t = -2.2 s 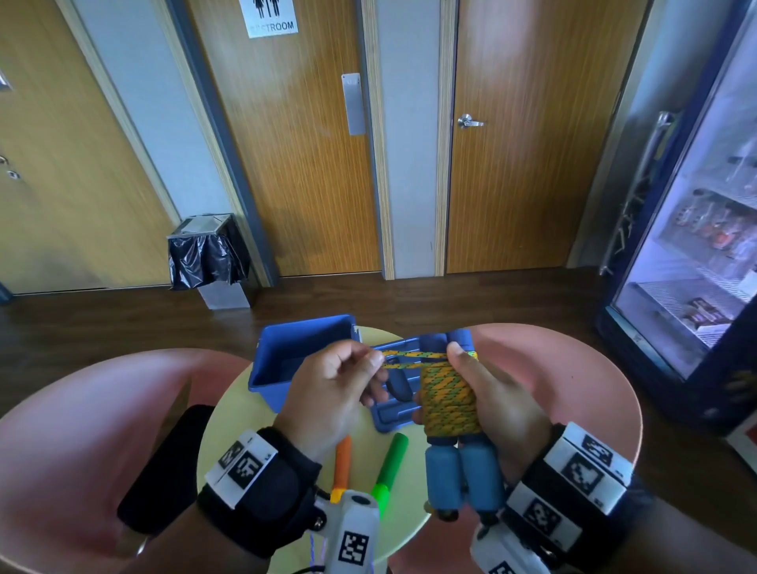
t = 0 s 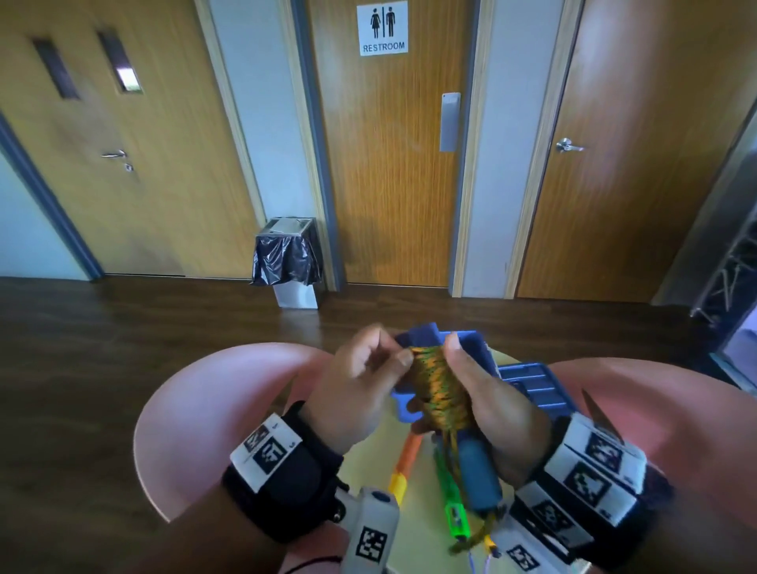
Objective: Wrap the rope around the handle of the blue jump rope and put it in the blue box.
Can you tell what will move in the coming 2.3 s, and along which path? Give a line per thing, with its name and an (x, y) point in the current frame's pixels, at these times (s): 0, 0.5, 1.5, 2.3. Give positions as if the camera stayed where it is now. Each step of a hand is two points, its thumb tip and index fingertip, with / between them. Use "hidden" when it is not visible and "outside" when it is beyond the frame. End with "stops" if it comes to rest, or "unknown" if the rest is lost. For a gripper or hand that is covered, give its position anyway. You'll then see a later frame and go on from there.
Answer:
blue-handled jump rope with yellow-green cord: (447, 402) (415, 413) (741, 411) outside
left hand: (410, 352)/(397, 366) (392, 364)/(393, 363) (693, 372)/(722, 362) outside/(754, 395)
right hand: (435, 335)/(403, 373) (385, 407)/(386, 404) (696, 392)/(715, 393) outside/(740, 406)

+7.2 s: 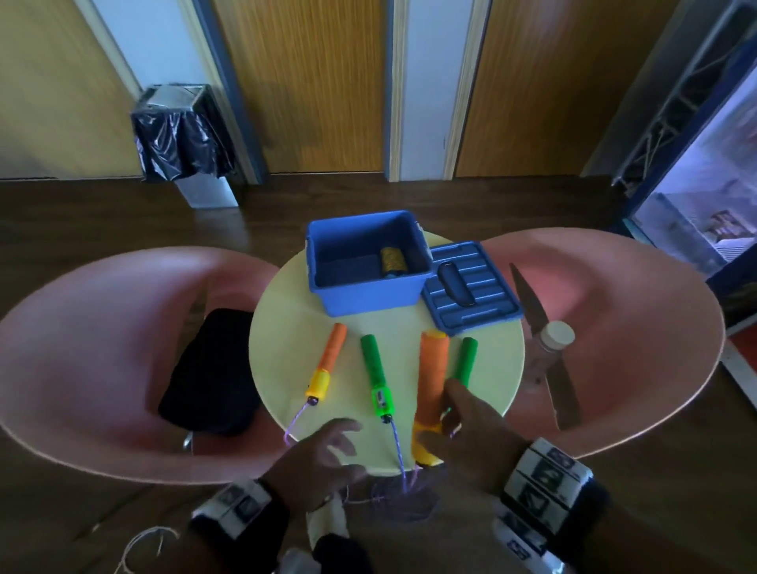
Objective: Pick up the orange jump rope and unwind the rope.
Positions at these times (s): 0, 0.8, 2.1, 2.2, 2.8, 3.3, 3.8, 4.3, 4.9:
orange-handled jump rope with pink cord: hidden (487, 456) (608, 386) (642, 344) (543, 503) (598, 349) (513, 468) (546, 395) (466, 465)

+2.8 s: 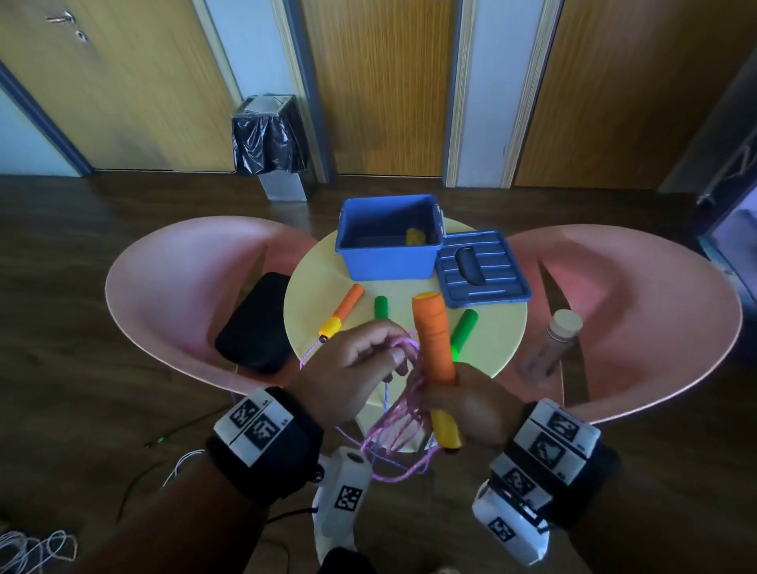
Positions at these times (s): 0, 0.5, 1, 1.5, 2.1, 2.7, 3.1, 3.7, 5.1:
orange-handled jump rope with pink cord: (436, 365) (515, 272) (428, 348) (467, 302) (416, 374) (400, 434) (399, 476) (428, 443) (482, 279)
left hand: (399, 352)/(415, 355) (378, 404)/(364, 428) (405, 353)/(403, 373) (366, 369)/(380, 369) (379, 394)/(380, 391) (341, 461)/(354, 451) (338, 443)/(324, 454) (315, 397)/(337, 412) (399, 397)/(388, 415)
right hand: (413, 405)/(412, 404) (451, 308)/(455, 318) (398, 382)/(398, 379) (408, 317)/(410, 336) (399, 416)/(391, 385) (401, 469)/(393, 464) (386, 483)/(378, 477) (387, 444)/(397, 443) (428, 295)/(445, 318)

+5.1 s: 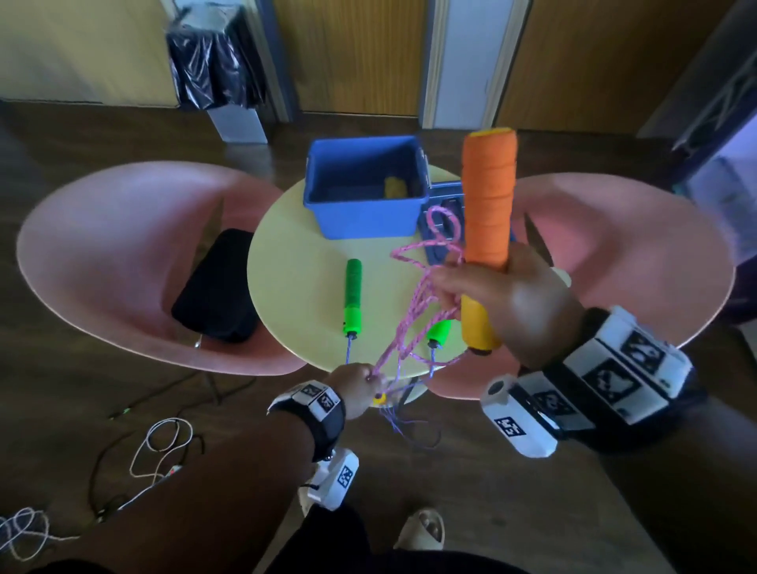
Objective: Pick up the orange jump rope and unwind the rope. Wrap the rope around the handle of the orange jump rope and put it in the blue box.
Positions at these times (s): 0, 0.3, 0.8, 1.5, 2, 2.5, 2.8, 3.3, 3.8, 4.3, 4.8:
orange-handled jump rope with pink cord: (485, 243) (457, 314) (442, 336) (442, 319) (427, 342) (447, 296) (454, 275) (424, 309) (414, 321) (422, 299) (502, 284)
left hand: (384, 372)/(373, 391) (392, 331)/(382, 361) (381, 258)/(402, 283) (390, 421)/(388, 405) (348, 366)/(367, 353) (402, 299)/(392, 249) (425, 305)/(422, 253) (410, 358)/(417, 275) (394, 323)/(403, 283) (340, 256)/(372, 247) (440, 270)/(449, 319)
right hand: (429, 272)/(450, 300) (452, 352)/(456, 353) (413, 357)/(430, 375) (406, 341)/(427, 361) (397, 377)/(414, 388) (421, 296)/(403, 312) (422, 266)/(398, 286) (439, 279)/(499, 226) (425, 348)/(431, 305) (430, 330)/(440, 308) (498, 301)/(430, 267)

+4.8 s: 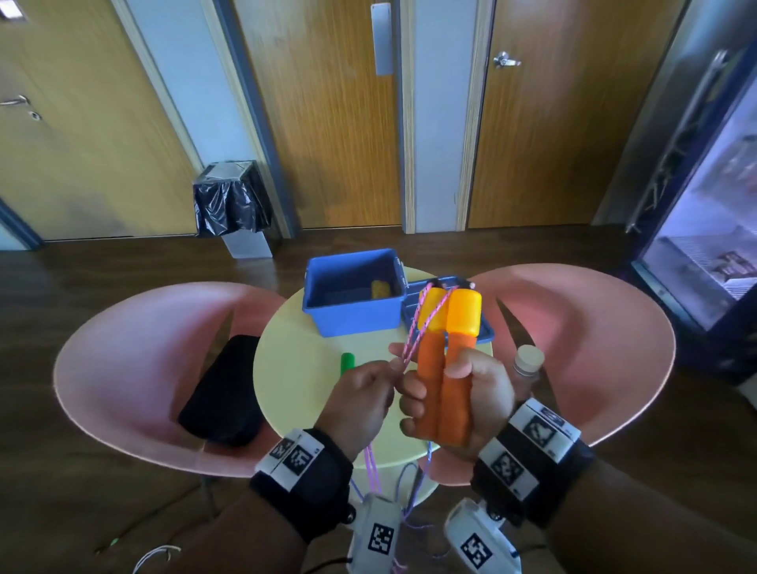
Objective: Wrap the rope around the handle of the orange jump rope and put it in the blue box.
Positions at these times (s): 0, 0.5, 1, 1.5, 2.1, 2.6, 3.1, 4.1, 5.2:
orange-handled jump rope with pink cord: (446, 361) (448, 338) (417, 399) (402, 463) (385, 376) (387, 334) (387, 367) (418, 422) (387, 341)
left hand: (402, 354)/(414, 393) (400, 389)/(381, 406) (398, 382)/(381, 387) (385, 412)/(382, 421) (385, 382)/(390, 384) (385, 391)/(401, 408) (395, 408)/(397, 408) (409, 396)/(399, 396) (373, 359)/(383, 349)
right hand: (440, 373)/(392, 353) (445, 365)/(454, 360) (444, 406)/(442, 388) (420, 461)/(413, 428) (373, 404)/(384, 389) (389, 362)/(406, 330) (415, 381)/(412, 355) (446, 427)/(434, 397) (404, 367)/(408, 328)

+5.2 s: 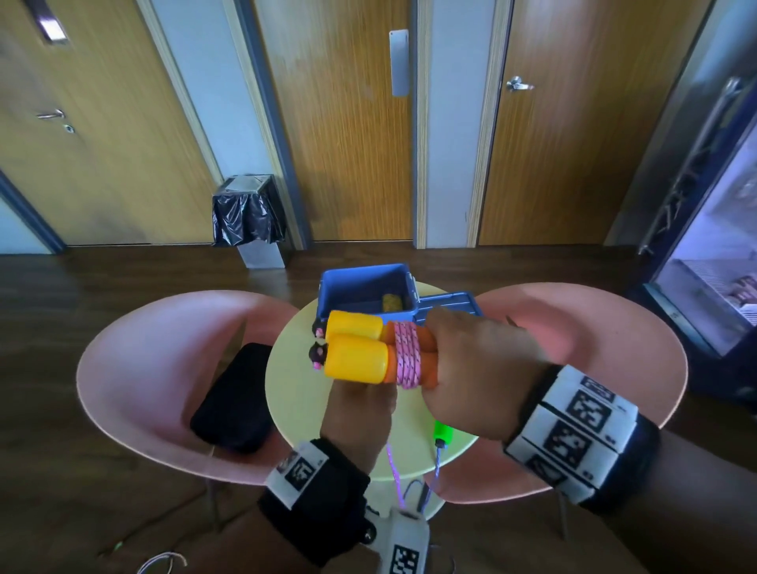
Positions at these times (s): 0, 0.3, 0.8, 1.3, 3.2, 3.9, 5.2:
orange-handled jump rope with pink cord: (402, 353) (403, 339) (419, 385) (438, 431) (414, 344) (407, 339) (441, 411)
left hand: (387, 370)/(397, 361) (410, 378)/(431, 399) (415, 397)/(424, 391) (420, 378)/(417, 387) (428, 371)/(428, 389) (419, 360)/(408, 375) (424, 375)/(427, 377)
right hand: (419, 378)/(423, 341) (414, 370)/(431, 318) (447, 387)/(440, 377) (488, 425)/(474, 410) (432, 363)/(442, 327) (438, 325)/(432, 346) (445, 389)/(462, 381)

